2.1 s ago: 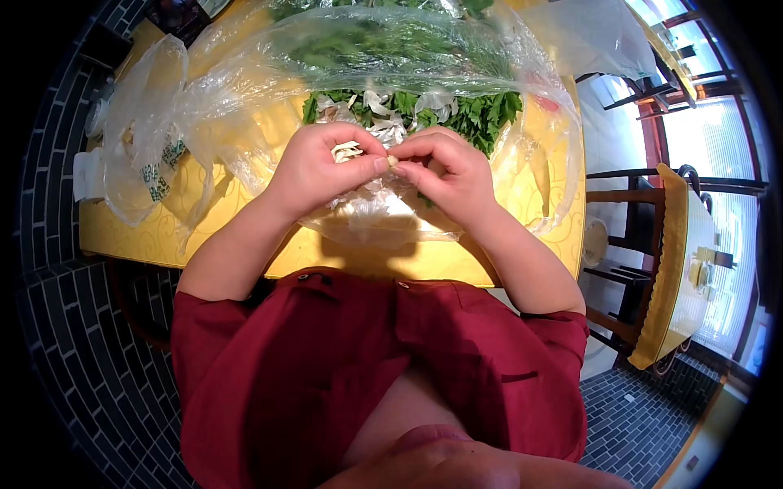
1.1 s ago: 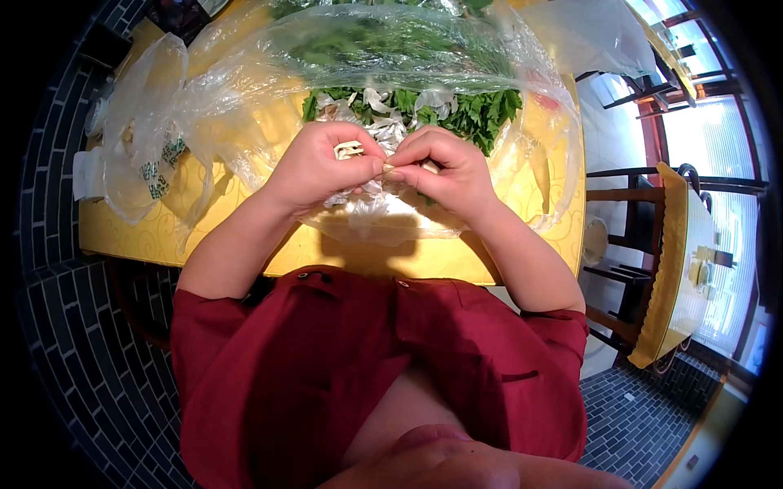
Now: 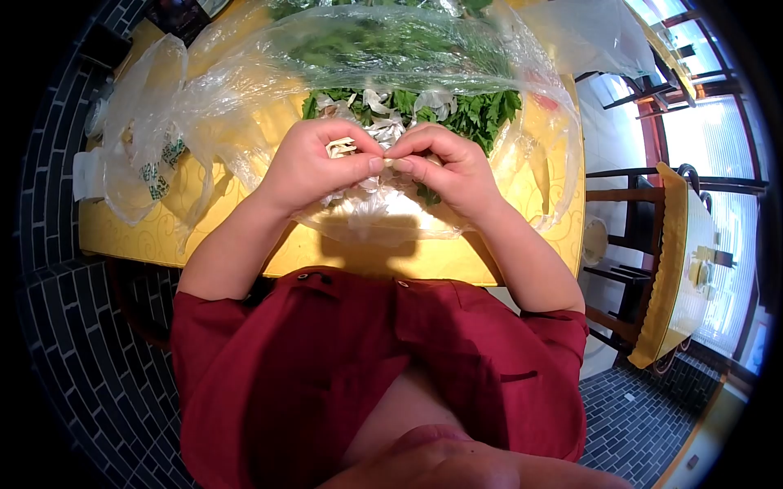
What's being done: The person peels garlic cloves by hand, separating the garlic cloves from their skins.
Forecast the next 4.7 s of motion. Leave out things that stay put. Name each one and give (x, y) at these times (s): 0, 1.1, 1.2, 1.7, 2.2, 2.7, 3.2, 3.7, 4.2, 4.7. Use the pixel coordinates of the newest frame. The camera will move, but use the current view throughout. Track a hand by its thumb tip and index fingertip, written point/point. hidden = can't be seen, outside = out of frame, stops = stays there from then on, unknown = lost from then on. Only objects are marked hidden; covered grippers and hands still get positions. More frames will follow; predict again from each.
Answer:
partial garlic bulb: (340, 148) (352, 159) (350, 158) (347, 158) (348, 156) (343, 156) (350, 158) (355, 166) (350, 156) (349, 153)
left hand: (376, 165)/(376, 157) (371, 168)/(371, 163) (369, 167)/(369, 162) (372, 167)/(374, 159) (385, 169)/(380, 154) (380, 167)/(377, 153) (381, 165)/(380, 152) (379, 167)/(378, 158) (379, 158)/(378, 146) (381, 157)/(390, 145)

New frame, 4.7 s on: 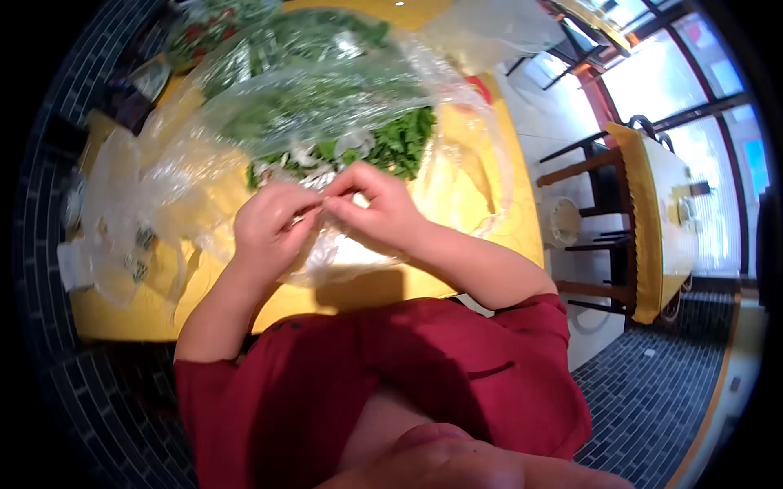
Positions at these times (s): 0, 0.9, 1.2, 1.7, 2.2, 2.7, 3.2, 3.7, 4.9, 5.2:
small garlic clove: (323, 199) (327, 199) (329, 201) (325, 203) (327, 215) (315, 200) (323, 204) stops
left hand: (313, 207)/(316, 196) (294, 187)/(299, 172) (317, 215)/(317, 200) (320, 210)/(310, 205) (324, 222)/(332, 204) (308, 206)/(304, 199) (315, 210)/(315, 203) stops
right hand: (329, 206)/(331, 195) (333, 200)/(336, 194) (331, 197)/(333, 194) (325, 210)/(323, 201) (333, 201)/(329, 207) (320, 220)/(319, 210) (325, 218)/(332, 199) stops

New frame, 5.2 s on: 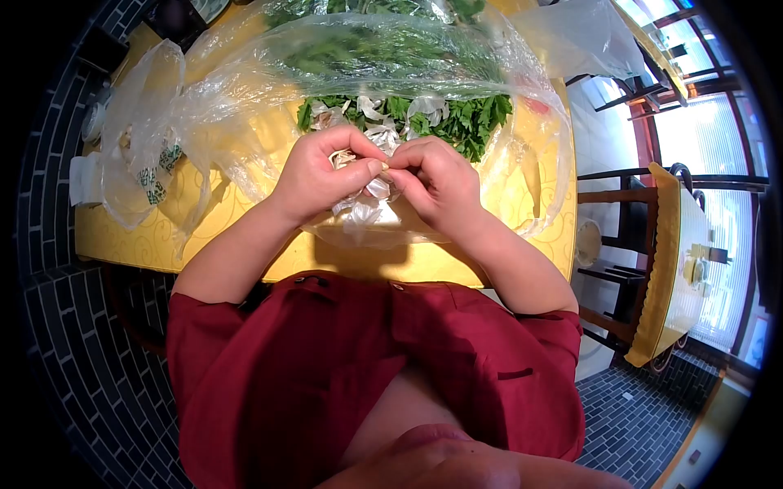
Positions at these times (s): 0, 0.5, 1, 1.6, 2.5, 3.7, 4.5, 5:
small garlic clove: (384, 165) (385, 162) (384, 163) (389, 164) (391, 155) (375, 152) (371, 146) (379, 153)
left hand: (375, 166)/(381, 160) (376, 167)/(381, 158) (375, 167)/(380, 157) (378, 170)/(385, 160) (376, 165)/(378, 154) (351, 151)/(356, 141) (356, 147)/(363, 129) (365, 158)/(363, 146)
right hand: (388, 175)/(400, 163) (389, 173)/(401, 162) (388, 173)/(401, 162) (386, 176)/(390, 153) (403, 166)/(408, 160) (389, 163)/(391, 158) (383, 154)/(388, 148) (383, 165)/(384, 157)

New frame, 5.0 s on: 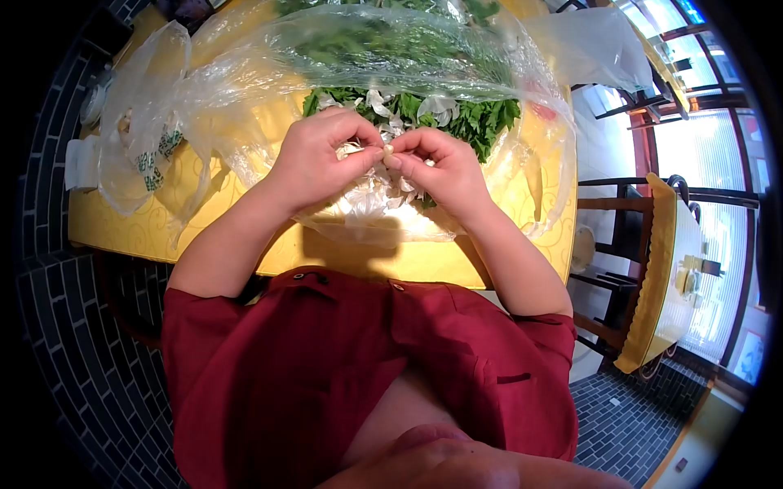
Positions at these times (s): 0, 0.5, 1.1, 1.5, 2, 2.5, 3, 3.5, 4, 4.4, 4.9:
partial garlic bulb: (347, 150) (344, 147) (346, 145) (351, 148) (351, 149) (344, 141) (351, 153) (352, 155) (353, 160) (359, 166) (357, 168)
left hand: (374, 153)/(373, 141) (372, 153)/(372, 141) (371, 151)/(373, 146) (374, 154)/(368, 148) (372, 155)/(371, 149) (364, 141)/(371, 129) (377, 155)/(384, 143) (376, 154)/(381, 142) (377, 159)/(383, 149) (380, 165)/(383, 156) (377, 167)/(380, 160)
right hand: (391, 161)/(392, 153) (398, 152)/(403, 141) (405, 163)/(402, 149) (404, 164)/(403, 152) (395, 158)/(401, 148) (398, 157)/(404, 146) (393, 160)/(398, 148) (407, 147)/(401, 138) (404, 148)/(397, 142) (402, 151)/(395, 147) (401, 155)/(394, 151)

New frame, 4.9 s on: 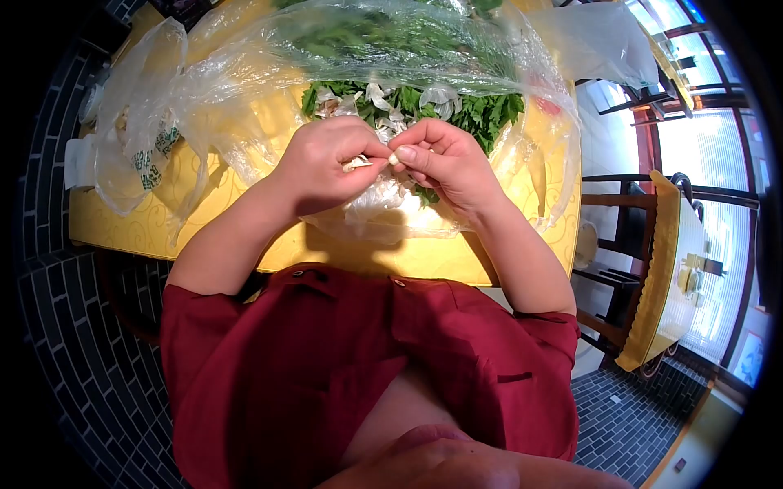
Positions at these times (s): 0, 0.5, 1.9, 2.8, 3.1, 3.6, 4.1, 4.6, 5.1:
partial garlic bulb: (356, 163) (359, 160) (346, 145) (363, 154) (360, 155) (347, 143) (354, 149) (355, 151) (354, 162)
small garlic clove: (394, 158) (394, 152) (393, 147) (391, 149) (393, 147) (392, 146) (394, 139) (393, 141) (391, 155)
left hand: (377, 161)/(380, 155) (375, 156)/(377, 150) (373, 143)/(377, 135) (376, 153)/(376, 141) (375, 150)/(374, 142) (364, 138)/(366, 127) (380, 149)/(379, 135) (377, 148)/(379, 137) (379, 159)/(393, 147)

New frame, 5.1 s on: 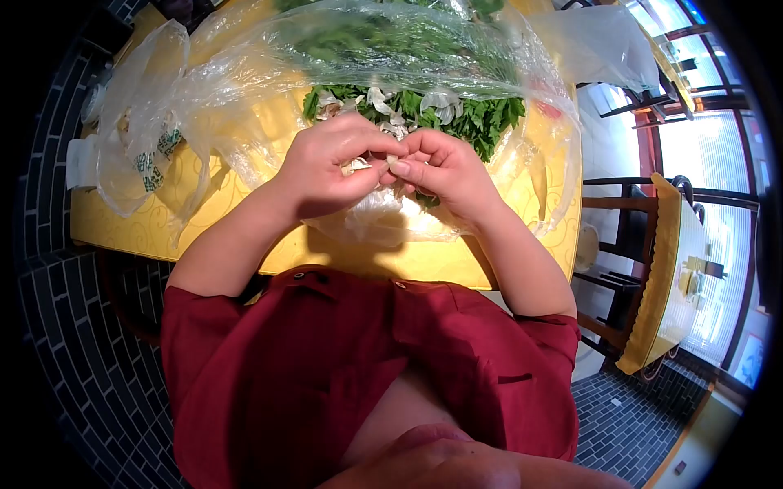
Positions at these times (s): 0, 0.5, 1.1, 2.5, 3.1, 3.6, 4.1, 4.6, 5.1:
partial garlic bulb: (355, 166) (353, 154) (356, 156) (353, 151) (356, 159) (351, 152) (353, 157) (349, 120) (379, 134)
small garlic clove: (391, 159) (390, 151) (390, 155) (393, 154) (393, 157) (398, 153) (390, 156) (439, 144) hidden
peeled garlic clove: (429, 162) (429, 162) (425, 168) (427, 166) (425, 168) (427, 161) (425, 168) (446, 169) hidden
left hand: (379, 163)/(394, 151) (377, 154)/(389, 139) (376, 156)/(391, 145) (380, 158)/(379, 149) (379, 158)/(378, 153) (374, 149)/(375, 142) (380, 159)/(378, 150) (361, 142)/(377, 98) (382, 161)/(389, 98)
right hand: (397, 164)/(392, 157) (393, 164)/(405, 146) (392, 166)/(403, 151) (390, 168)/(400, 147) (390, 170)/(400, 153) (397, 164)/(400, 146) (391, 171)/(397, 151) (441, 141)/(432, 139) (415, 147)/(408, 152)

